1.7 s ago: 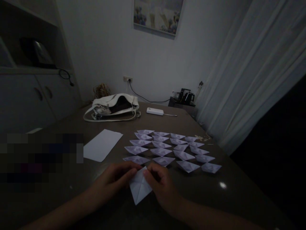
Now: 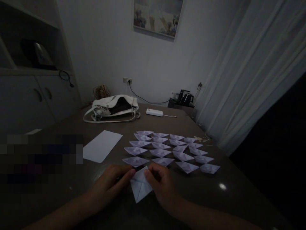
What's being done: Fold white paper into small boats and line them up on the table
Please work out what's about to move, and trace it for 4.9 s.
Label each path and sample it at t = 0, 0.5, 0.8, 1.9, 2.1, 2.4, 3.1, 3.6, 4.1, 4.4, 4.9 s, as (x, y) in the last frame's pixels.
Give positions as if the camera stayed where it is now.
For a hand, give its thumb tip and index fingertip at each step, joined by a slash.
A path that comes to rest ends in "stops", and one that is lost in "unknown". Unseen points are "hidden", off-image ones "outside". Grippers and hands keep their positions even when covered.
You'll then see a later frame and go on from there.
folded white paper: (140, 185) (138, 194) (139, 194) (139, 182) (138, 185) (136, 178) (134, 177) (133, 177) (132, 173) (138, 164) (142, 174)
left hand: (137, 172)/(128, 187) (140, 177)/(132, 193) (143, 183)/(136, 195) (140, 174)/(140, 186) (143, 179)/(142, 192) (142, 174)/(142, 187) (140, 172)/(143, 174) (140, 170)/(141, 169) (139, 165)/(137, 169) (136, 160)/(136, 155) (141, 172)/(134, 170)
right hand: (144, 170)/(150, 181) (141, 177)/(147, 187) (141, 176)/(147, 186) (138, 177)/(141, 190) (138, 180)/(139, 190) (144, 170)/(141, 186) (147, 165)/(143, 183) (144, 169)/(146, 180) (141, 174)/(144, 182) (147, 166)/(147, 174) (152, 170)/(152, 169)

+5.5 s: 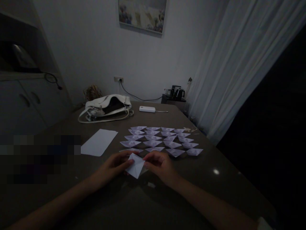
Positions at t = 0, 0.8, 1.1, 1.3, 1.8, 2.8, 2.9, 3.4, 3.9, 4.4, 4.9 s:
folded white paper: (135, 165) (132, 168) (133, 170) (131, 171) (132, 173) (138, 165) (138, 165) (138, 167) stops
left hand: (136, 160)/(138, 156) (139, 164)/(136, 174) (138, 165)/(136, 176) (138, 165)/(136, 177) (139, 166)/(136, 178) (138, 166)/(139, 161) (138, 167)/(139, 161) (136, 173)/(142, 154) (136, 174)/(145, 160) (136, 171)/(144, 162) (135, 170)/(143, 163)
right hand: (143, 164)/(143, 161) (142, 165)/(143, 165) (141, 165)/(143, 169) (140, 166)/(141, 170) (139, 169)/(142, 172) (141, 167)/(139, 162) (141, 167)/(139, 162) (140, 169)/(137, 162) (140, 171)/(137, 161) (141, 165)/(139, 161) (143, 162)/(140, 160)

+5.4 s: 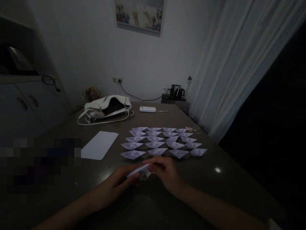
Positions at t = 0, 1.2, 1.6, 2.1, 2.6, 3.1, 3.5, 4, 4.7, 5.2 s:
folded white paper: (142, 171) (142, 175) (143, 175) (144, 173) (145, 173) (146, 171) (146, 171) (143, 176) (140, 182) (140, 180)
left hand: (140, 173)/(147, 166) (143, 174)/(144, 182) (143, 173)/(145, 188) (142, 171)/(144, 184) (143, 170)/(146, 179) (141, 167)/(143, 177) (140, 168)/(142, 180) (141, 174)/(139, 188) (143, 181)/(139, 194) (143, 177)/(138, 192)
right hand: (147, 165)/(142, 163) (145, 170)/(143, 171) (145, 170)/(144, 172) (146, 165)/(146, 169) (147, 165)/(147, 168) (149, 161)/(149, 165) (149, 162)/(148, 164) (145, 167)/(142, 171) (142, 175)/(142, 178) (142, 173)/(146, 180)

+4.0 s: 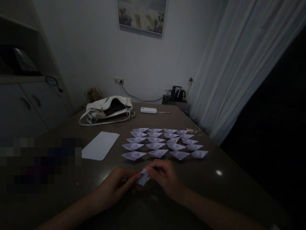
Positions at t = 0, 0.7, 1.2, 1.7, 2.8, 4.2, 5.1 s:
folded white paper: (143, 178) (141, 184) (141, 181) (145, 176) (144, 172) (139, 184) (147, 181)
left hand: (141, 175)/(140, 190) (143, 182)/(139, 196) (144, 178)/(139, 194) (141, 172)/(138, 191) (140, 171)/(136, 193) (142, 185)/(136, 191) (147, 195)/(139, 211)
right hand: (146, 169)/(143, 173) (142, 176)/(143, 180) (143, 174)/(146, 181) (148, 165)/(153, 175) (144, 171)/(146, 187) (142, 182)/(150, 193) (141, 183)/(147, 198)

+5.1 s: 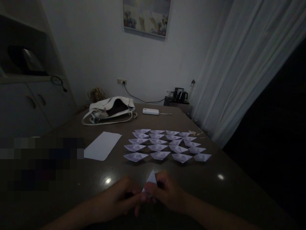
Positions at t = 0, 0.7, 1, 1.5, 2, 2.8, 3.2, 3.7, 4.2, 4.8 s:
folded white paper: (150, 184) (144, 187) (145, 201) (144, 202) (138, 181) (145, 171) (146, 168) (142, 173) (144, 178) (144, 178)
left hand: (150, 198)/(141, 215) (149, 188)/(140, 205) (145, 198)/(137, 200) (147, 199)/(134, 208) (144, 177)/(138, 191) (146, 176)/(139, 194) (145, 175)/(140, 197) (143, 172)/(149, 166) (147, 184)/(148, 173) (147, 183)/(149, 173)
right hand: (143, 186)/(149, 201) (144, 183)/(147, 201) (144, 183)/(158, 195) (146, 181)/(159, 192) (142, 185)/(147, 191) (147, 171)/(152, 177) (149, 168)/(151, 175) (146, 173)/(147, 178) (143, 180)/(150, 180) (143, 179)/(146, 180)

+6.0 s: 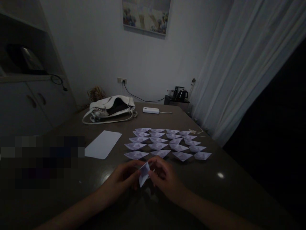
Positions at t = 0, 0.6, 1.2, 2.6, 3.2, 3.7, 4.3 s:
folded white paper: (144, 174) (143, 173) (143, 175) (142, 175) (138, 170) (140, 178) (146, 187)
left hand: (146, 171)/(148, 167) (144, 168)/(149, 165) (147, 173)/(148, 169) (144, 168)/(139, 173) (144, 170)/(138, 174) (148, 175)/(142, 178) (149, 182)/(145, 187)
right hand: (147, 172)/(145, 166) (147, 171)/(142, 165) (149, 173)/(144, 176) (143, 179)/(147, 186) (144, 178)/(144, 184) (146, 177)/(146, 179) (147, 178)/(149, 181)

